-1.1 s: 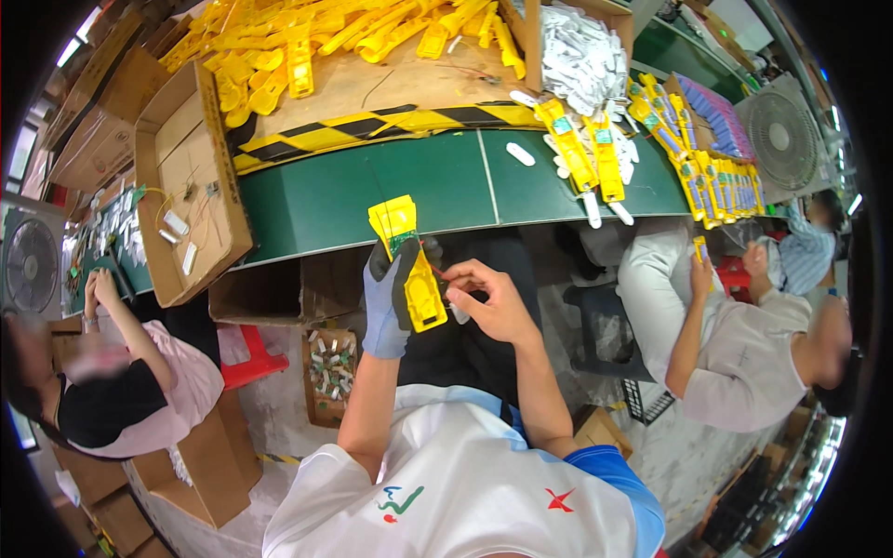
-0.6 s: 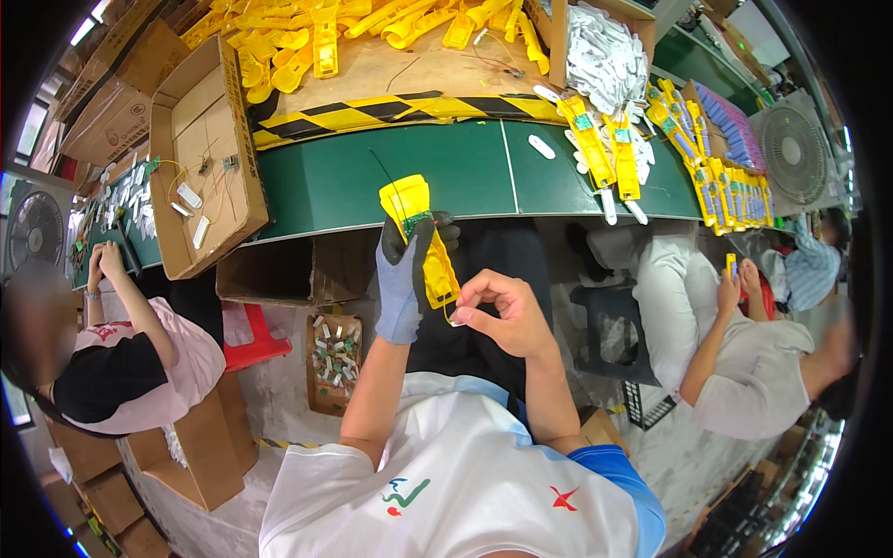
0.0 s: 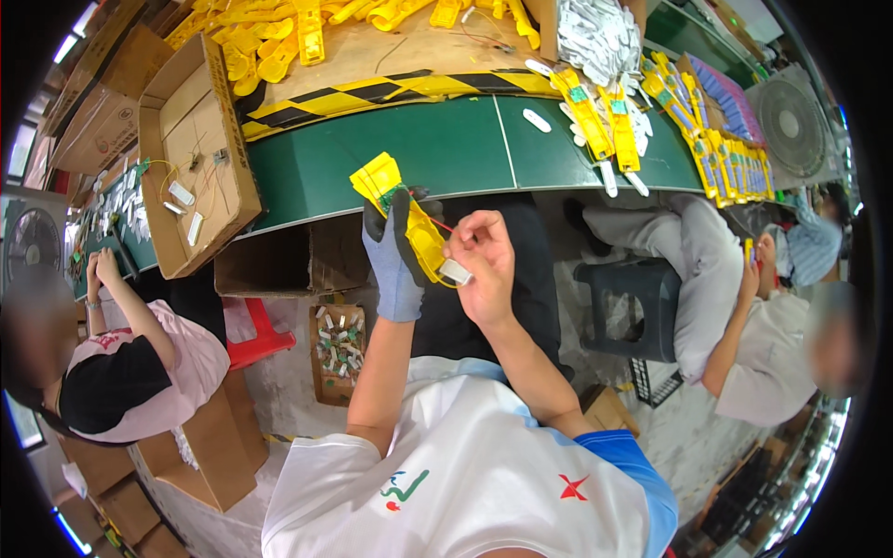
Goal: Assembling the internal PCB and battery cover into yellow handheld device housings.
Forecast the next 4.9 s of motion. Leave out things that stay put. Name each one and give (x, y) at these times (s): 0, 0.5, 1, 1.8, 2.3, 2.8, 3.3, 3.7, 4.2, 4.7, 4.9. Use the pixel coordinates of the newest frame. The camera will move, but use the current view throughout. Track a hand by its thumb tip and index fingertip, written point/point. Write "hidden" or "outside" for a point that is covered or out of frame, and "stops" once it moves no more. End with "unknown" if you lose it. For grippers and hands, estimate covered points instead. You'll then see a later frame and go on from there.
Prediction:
yellow housing with green PCB and wires: (405, 219) (399, 219) (394, 224) (424, 239) (443, 230) (447, 227) (451, 229) (451, 228) (440, 231) (447, 231) (448, 228)
small white oblong plastic cover: (537, 120) (537, 120) (537, 120) (537, 120) (508, 136) (466, 209) (469, 213) (471, 215) (472, 223) (484, 226) (487, 226)
left hand: (404, 194)/(400, 185) (396, 198)/(393, 193) (365, 208)/(375, 188) (412, 215)/(419, 205) (431, 204)/(443, 195) (446, 204)/(447, 191) (448, 208)/(434, 184) (443, 208)/(414, 171) (453, 233)/(429, 204) (457, 230)/(450, 213) (459, 230)/(453, 213)
right hand: (455, 251)/(470, 228) (448, 243)/(458, 227) (438, 242)/(479, 190) (583, 119)/(589, 113) (508, 146)/(515, 144) (471, 222)/(467, 215) (467, 234)/(463, 197) (466, 240)/(464, 205) (468, 246)/(466, 209) (477, 248)/(476, 214) (480, 247)/(478, 214)

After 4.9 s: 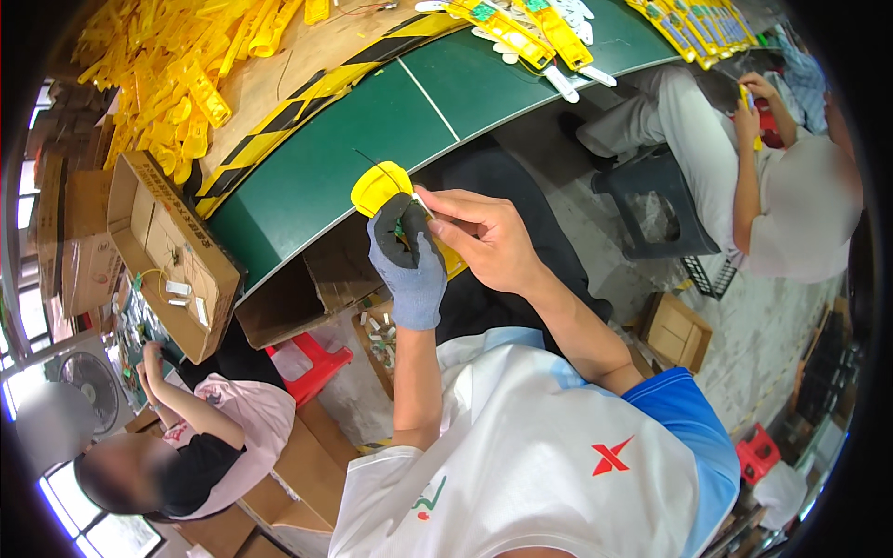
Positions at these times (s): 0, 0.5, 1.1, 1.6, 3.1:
yellow housing with green PCB and wires: (403, 216) (423, 193) (427, 189) (429, 183) (367, 191)
small white oblong plastic cover: (423, 206) (450, 179) (462, 171) (459, 168) (345, 170)
left hand: (414, 213)/(401, 199) (432, 193)/(427, 175) (440, 182)/(420, 168) (438, 183)/(424, 169) (330, 178)/(317, 160)
right hand: (438, 224)/(420, 192) (457, 207)/(442, 171) (462, 194)/(455, 165) (458, 191)/(447, 164) (444, 219)/(417, 183)

